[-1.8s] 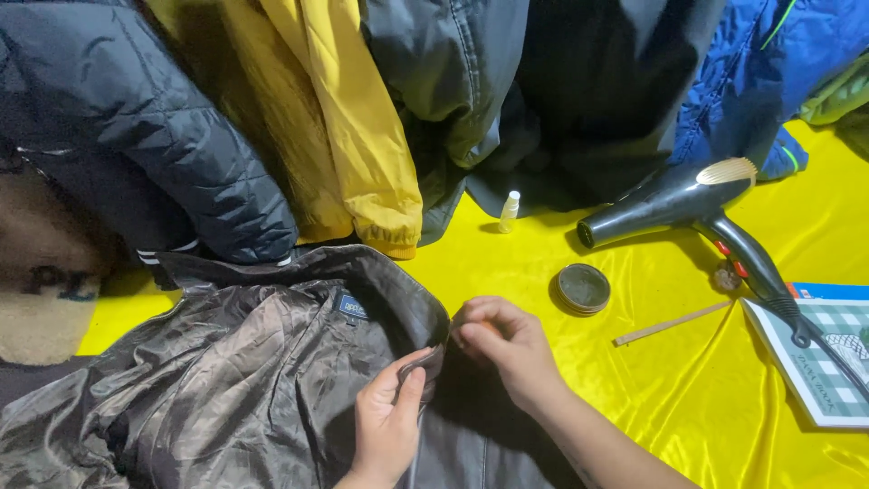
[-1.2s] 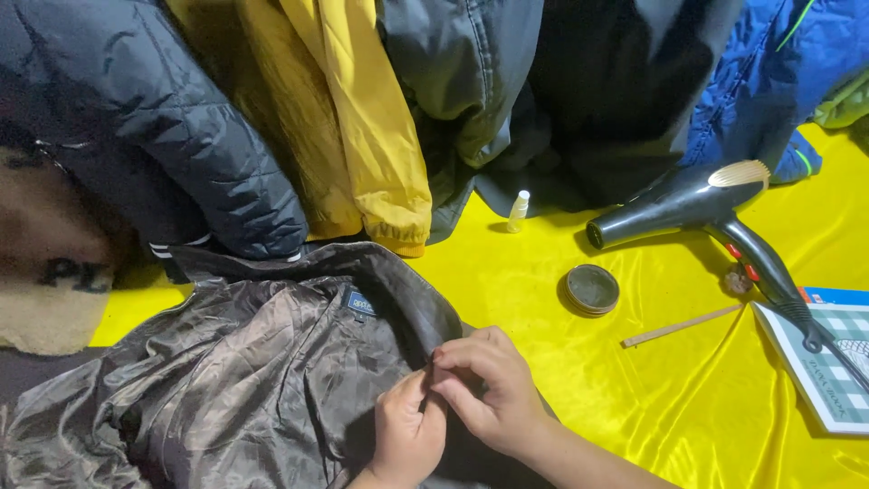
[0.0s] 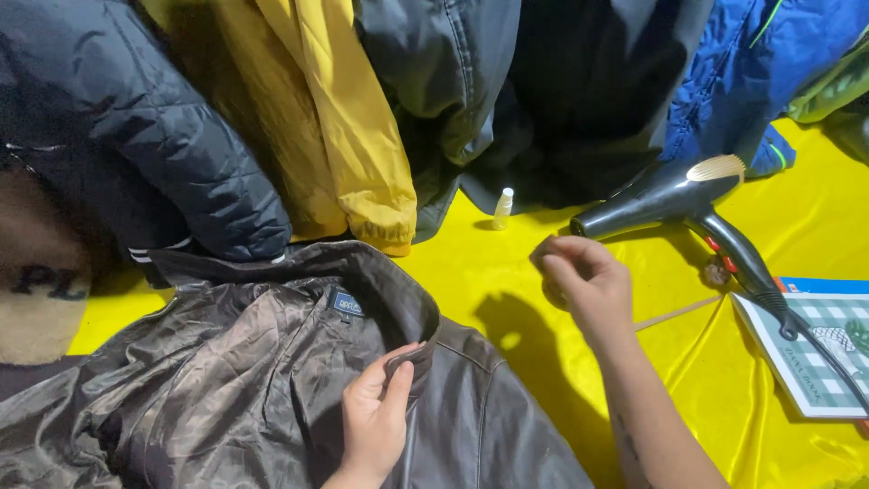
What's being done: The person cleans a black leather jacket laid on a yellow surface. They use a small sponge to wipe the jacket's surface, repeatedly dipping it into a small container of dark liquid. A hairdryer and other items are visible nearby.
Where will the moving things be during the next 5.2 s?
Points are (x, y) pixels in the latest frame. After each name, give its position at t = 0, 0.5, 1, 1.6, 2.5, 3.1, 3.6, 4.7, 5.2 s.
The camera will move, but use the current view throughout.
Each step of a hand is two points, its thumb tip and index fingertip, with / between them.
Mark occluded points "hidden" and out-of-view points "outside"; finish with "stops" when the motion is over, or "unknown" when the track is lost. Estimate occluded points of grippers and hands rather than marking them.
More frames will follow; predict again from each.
small orange-brown sponge: (546, 254) (598, 269) (611, 258) (617, 254) (609, 252) (550, 273) (546, 276) (499, 305) (457, 338)
dark leather jacket: (285, 380) (285, 372) (288, 367) (288, 367) (288, 367) (288, 367) (261, 400) stops
left hand: (407, 366)/(417, 349) (408, 368)/(415, 352) (549, 367)/(549, 353) (536, 297)/(542, 288) (524, 296)/(538, 289) (314, 399)/(313, 383) (336, 374)/(323, 353) (356, 376)/(349, 360) (318, 357)/(320, 346)
right hand: (545, 256)/(540, 246) (583, 265)/(584, 262) (601, 254)/(603, 247) (600, 251)/(610, 237) (592, 253)/(601, 239) (542, 276)/(545, 269) (538, 277)/(539, 271) (490, 302)/(489, 302) (449, 340)/(449, 328)

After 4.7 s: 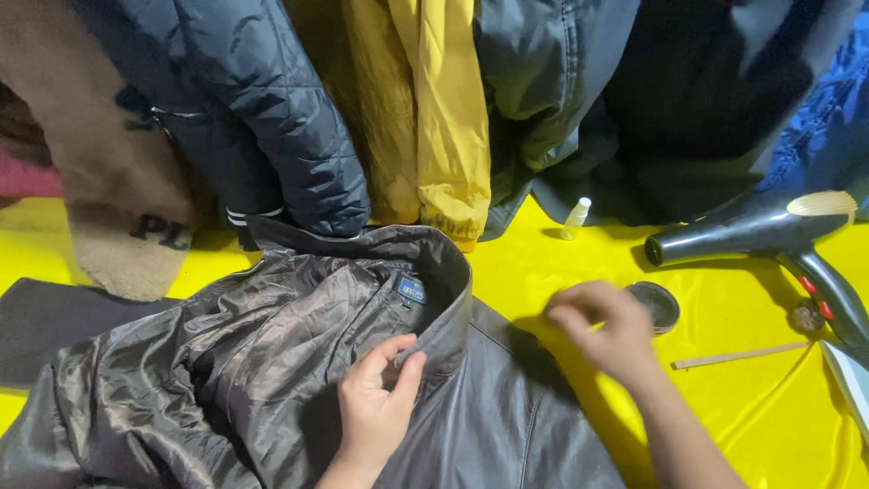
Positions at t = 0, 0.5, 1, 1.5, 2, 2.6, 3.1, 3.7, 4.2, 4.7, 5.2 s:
small orange-brown sponge: (565, 312) (518, 339) (601, 287) (664, 289) (691, 290) (648, 293) (648, 290) (641, 295) (648, 284) (656, 291) (634, 296)
dark leather jacket: (330, 364) (324, 369) (332, 359) (336, 349) (336, 338) stops
left hand: (417, 358)/(412, 342) (383, 335)/(384, 325) (402, 353)/(407, 343) (394, 354)/(400, 344) (384, 364)/(311, 334) (644, 344)/(618, 295) (643, 323)/(629, 282) (648, 323)/(628, 285) (657, 334)/(611, 274) (654, 337)/(614, 284) (636, 323)/(626, 280)
right hand: (557, 309)/(554, 309) (510, 340)/(510, 329) (596, 293)/(603, 274) (662, 280)/(660, 268) (689, 280)/(689, 274) (637, 290)/(638, 287) (636, 286)/(640, 287) (636, 290)/(639, 288) (648, 281)/(657, 274) (644, 297)/(644, 279) (629, 299)/(625, 287)

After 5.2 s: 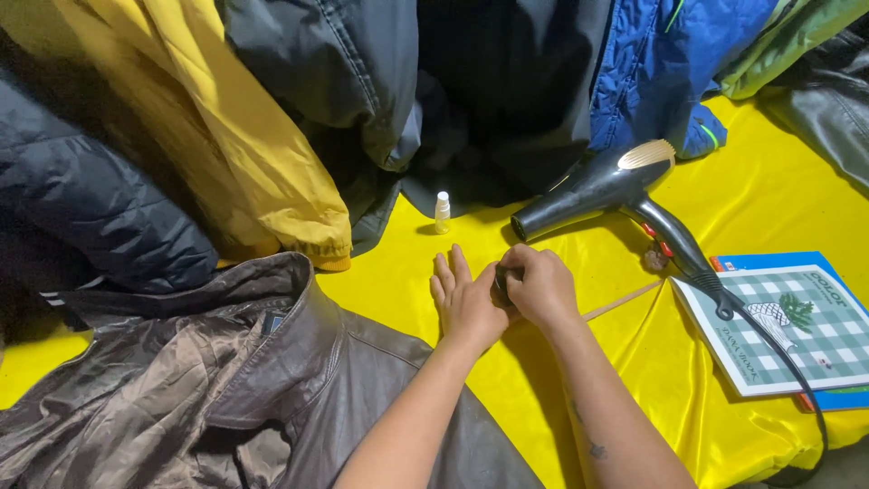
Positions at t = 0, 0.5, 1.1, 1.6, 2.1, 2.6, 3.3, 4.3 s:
small orange-brown sponge: (511, 274) (513, 277) (444, 342) (391, 366) (392, 362) (384, 375) (362, 383) (385, 372)
dark leather jacket: (217, 391) (217, 391) (217, 391) (214, 424) (222, 417) stops
left hand: (509, 304)/(496, 263) (512, 322)/(479, 263) (263, 441)/(171, 429) (350, 394)/(352, 379) (370, 403)/(367, 383) (362, 405)/(356, 387) (363, 410)/(359, 391) (363, 409)/(363, 392)
right hand: (507, 279)/(502, 267) (520, 275)/(514, 256) (450, 333)/(439, 329) (399, 361)/(383, 349) (390, 372)/(382, 335) (389, 370)/(374, 366) (369, 396)/(357, 387) (378, 378)/(369, 370)

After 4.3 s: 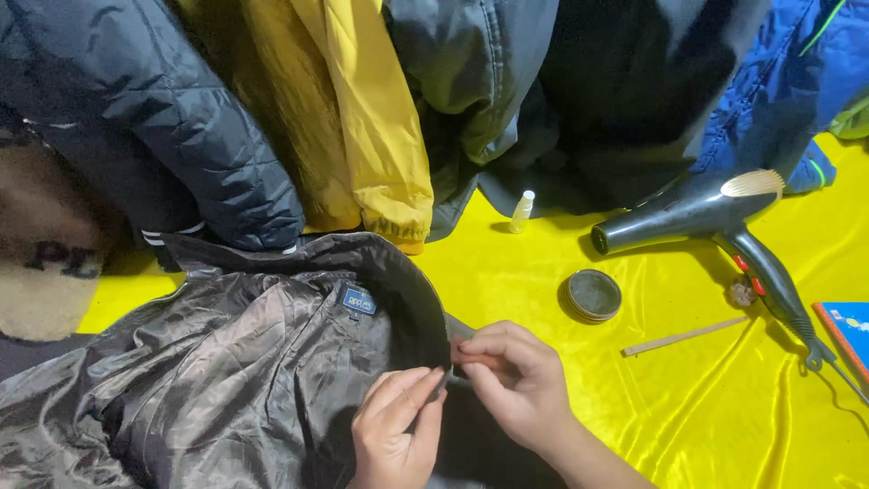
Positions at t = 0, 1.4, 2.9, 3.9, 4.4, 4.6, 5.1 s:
small orange-brown sponge: (470, 359) (461, 338) (472, 339) (463, 372) (486, 344) (473, 392) (486, 335)
dark leather jacket: (293, 375) (292, 374) (289, 375) (300, 360) (286, 380) (287, 380) (280, 386)
right hand: (462, 363)/(455, 354) (457, 356)/(450, 343) (460, 352)/(457, 339) (452, 379)/(447, 370) (474, 372)/(474, 329) (470, 410)/(467, 371) (477, 354)/(479, 328)

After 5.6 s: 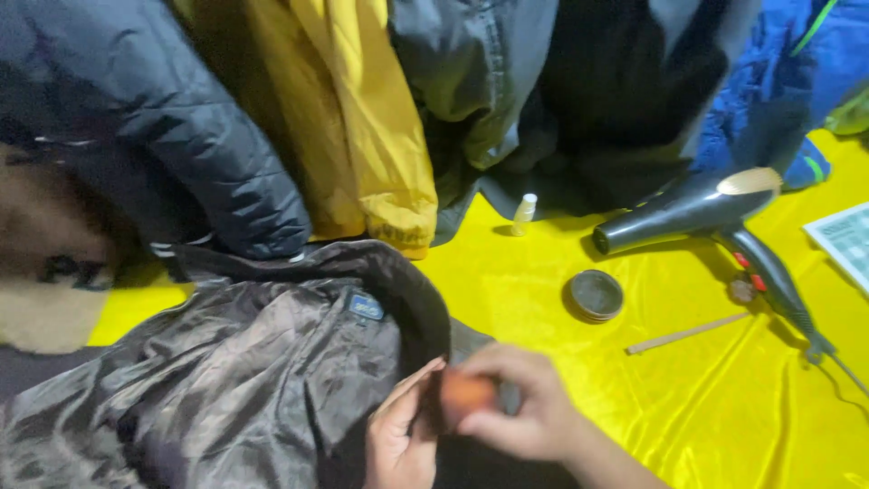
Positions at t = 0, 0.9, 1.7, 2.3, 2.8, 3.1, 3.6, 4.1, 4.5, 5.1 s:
small orange-brown sponge: (467, 395) (492, 336) (467, 361) (453, 383) (484, 345) (490, 341) (493, 351) (490, 354) (491, 342) (483, 354)
dark leather jacket: (299, 380) (302, 379) (304, 382) (303, 388) (263, 420) (254, 443) (257, 451) (260, 447) (259, 445) (261, 427)
left hand: (435, 398)/(444, 367) (425, 393)/(435, 361) (437, 396)/(448, 367) (441, 397)/(447, 368) (444, 398)/(454, 372) (446, 391)/(453, 367) (448, 396)/(454, 371) (451, 389)/(457, 367) (447, 391)/(456, 367) (444, 395)/(456, 366)
right hand: (465, 407)/(462, 365) (507, 348)/(502, 316) (473, 369)/(466, 345) (466, 392)/(459, 363) (484, 364)/(484, 341) (491, 355)/(493, 332) (498, 360)/(504, 328) (494, 361)/(493, 334) (496, 351)/(494, 327) (487, 369)/(490, 346)

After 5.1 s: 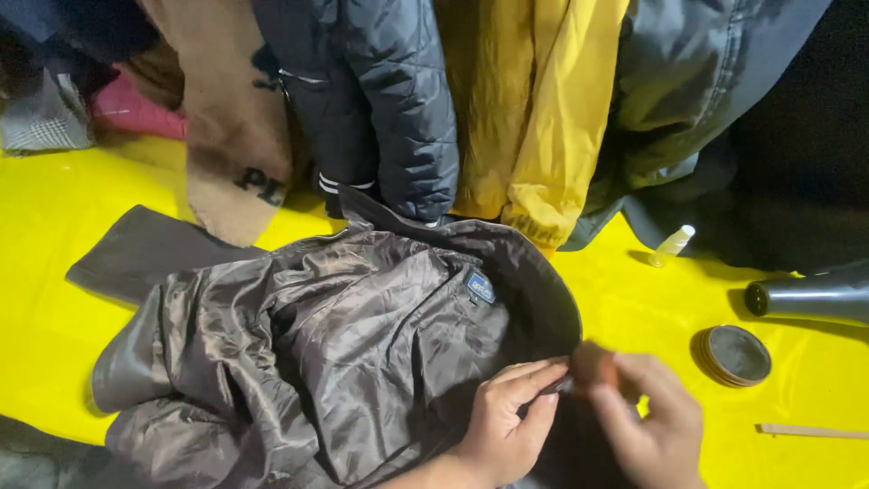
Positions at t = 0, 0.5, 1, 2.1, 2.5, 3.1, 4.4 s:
small orange-brown sponge: (593, 368) (568, 397) (575, 379) (596, 376) (572, 395) (610, 348) (594, 346)
dark leather jacket: (384, 356) (402, 346) (409, 347) (374, 371) (381, 358) (427, 336) (421, 340)
right hand: (594, 384)/(602, 363) (573, 415)/(578, 375) (576, 385)/(575, 357) (598, 384)/(603, 359) (584, 396)/(586, 383) (610, 356)/(607, 325) (588, 364)/(594, 343)

